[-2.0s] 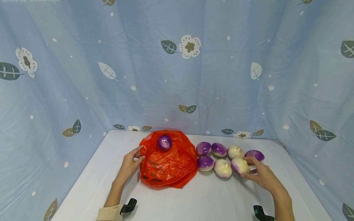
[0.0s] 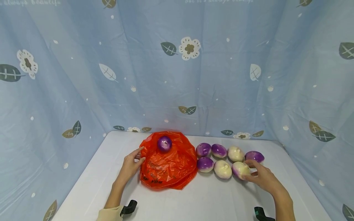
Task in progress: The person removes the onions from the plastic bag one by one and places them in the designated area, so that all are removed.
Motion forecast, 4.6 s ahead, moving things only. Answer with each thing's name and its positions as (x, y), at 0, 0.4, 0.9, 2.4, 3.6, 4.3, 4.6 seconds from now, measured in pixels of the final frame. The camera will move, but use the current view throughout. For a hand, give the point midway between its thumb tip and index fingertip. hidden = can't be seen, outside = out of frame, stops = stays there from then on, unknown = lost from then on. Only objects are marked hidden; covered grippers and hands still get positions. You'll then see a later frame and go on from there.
right hand: (244, 171) (245, 167) (237, 164) (184, 172) (170, 167) (169, 159) (168, 155)

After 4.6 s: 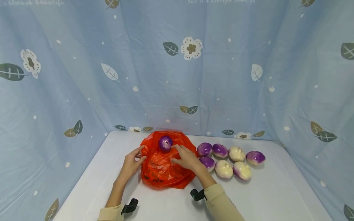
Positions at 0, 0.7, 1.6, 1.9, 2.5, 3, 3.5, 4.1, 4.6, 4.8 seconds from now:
right hand: (169, 155) (164, 147) (164, 145) (163, 144) (163, 146) (161, 148) (162, 148) (161, 147) (162, 150) (162, 150)

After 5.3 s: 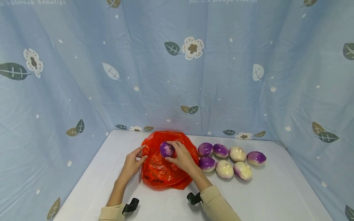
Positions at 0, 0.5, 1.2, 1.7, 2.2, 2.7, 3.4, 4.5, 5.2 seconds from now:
purple onion: (167, 150) (170, 153) (175, 158) (184, 159) (197, 158) (214, 156) (230, 154) (257, 165) (263, 170)
right hand: (164, 151) (167, 155) (172, 160) (182, 162) (197, 161) (214, 159) (232, 158) (259, 168) (265, 173)

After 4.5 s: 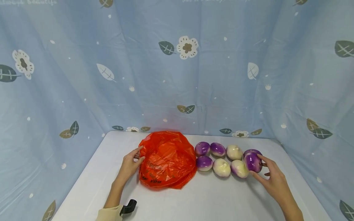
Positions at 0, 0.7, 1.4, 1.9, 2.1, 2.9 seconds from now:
purple onion: (253, 163) (259, 168) (259, 172) stops
right hand: (255, 166) (261, 170) (261, 174) stops

